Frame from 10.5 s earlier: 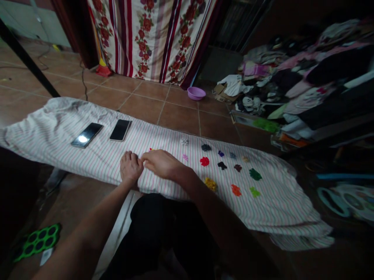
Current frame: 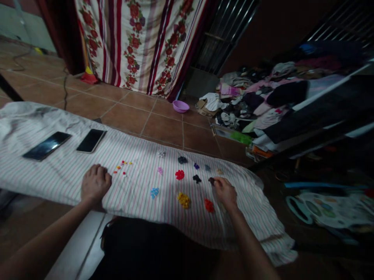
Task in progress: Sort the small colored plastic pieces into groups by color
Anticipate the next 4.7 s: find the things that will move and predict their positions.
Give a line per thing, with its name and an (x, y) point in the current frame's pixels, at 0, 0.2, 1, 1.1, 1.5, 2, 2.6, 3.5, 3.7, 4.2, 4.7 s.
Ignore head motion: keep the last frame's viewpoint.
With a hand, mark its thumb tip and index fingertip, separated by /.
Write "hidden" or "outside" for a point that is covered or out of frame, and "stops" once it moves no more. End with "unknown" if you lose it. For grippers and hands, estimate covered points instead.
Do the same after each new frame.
small red plastic piece: (124, 173) (124, 173) (124, 173) (124, 173) hidden hidden hidden (181, 185) (184, 184) (185, 177) (183, 176)
left hand: (108, 174)/(106, 172) (107, 173)/(106, 171) (101, 173)/(103, 172) stops
right hand: (217, 183)/(213, 180) (203, 181)/(201, 180) (129, 174)/(127, 174) (126, 171)/(125, 171) (125, 170)/(124, 170) (127, 166)/(126, 167) (146, 179)/(146, 178) (182, 186)/(182, 182) (184, 184)/(185, 180) (185, 178)/(183, 174) unknown

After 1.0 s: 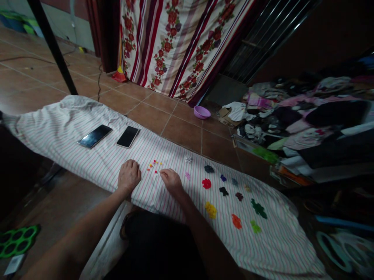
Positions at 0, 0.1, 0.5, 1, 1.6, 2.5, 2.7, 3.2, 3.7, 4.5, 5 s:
small red plastic piece: (156, 172) (156, 172) hidden hidden hidden (211, 196) (212, 195) (211, 188) (210, 187) (207, 186) (207, 186)
right hand: (162, 175)/(159, 175) (158, 172)/(157, 171) (157, 170)/(155, 170) (160, 167)/(158, 168) (179, 183)/(177, 182) (213, 197)/(211, 193) (213, 196)/(212, 192) (212, 189)/(209, 184) unknown

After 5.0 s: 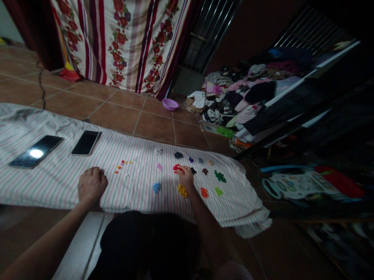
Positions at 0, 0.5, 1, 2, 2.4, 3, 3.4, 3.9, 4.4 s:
small yellow plastic piece: (131, 163) (131, 163) (131, 163) (131, 163) (131, 162) (134, 169) (140, 172) (140, 173) (141, 169)
left hand: (103, 174)/(101, 174) (102, 174)/(101, 173) (102, 174)/(101, 173) (103, 167)/(103, 168) (104, 166)/(104, 168) (102, 169)/(105, 168) (101, 175)/(104, 172) stops
right hand: (179, 170)/(176, 168) (178, 169)/(174, 167) (175, 168)/(171, 167) (137, 171)/(133, 169) (127, 163)/(125, 162) (132, 169)/(134, 168) (139, 173)/(140, 172) (142, 175)/(141, 174) (140, 171)/(140, 171)

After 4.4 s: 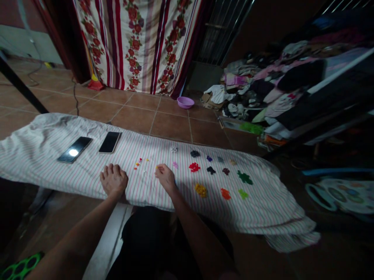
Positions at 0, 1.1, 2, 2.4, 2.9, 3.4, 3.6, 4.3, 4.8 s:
small yellow plastic piece: (157, 167) (182, 169) (203, 187) (202, 186) hidden hidden hidden hidden hidden
right hand: (157, 169)/(156, 169) (181, 171)/(182, 170) (205, 189)/(202, 188) (207, 187)/(201, 187) (206, 187)/(201, 185) (206, 185)/(201, 184) (202, 182)/(198, 182) (156, 168)/(150, 167) (149, 161)/(146, 160)

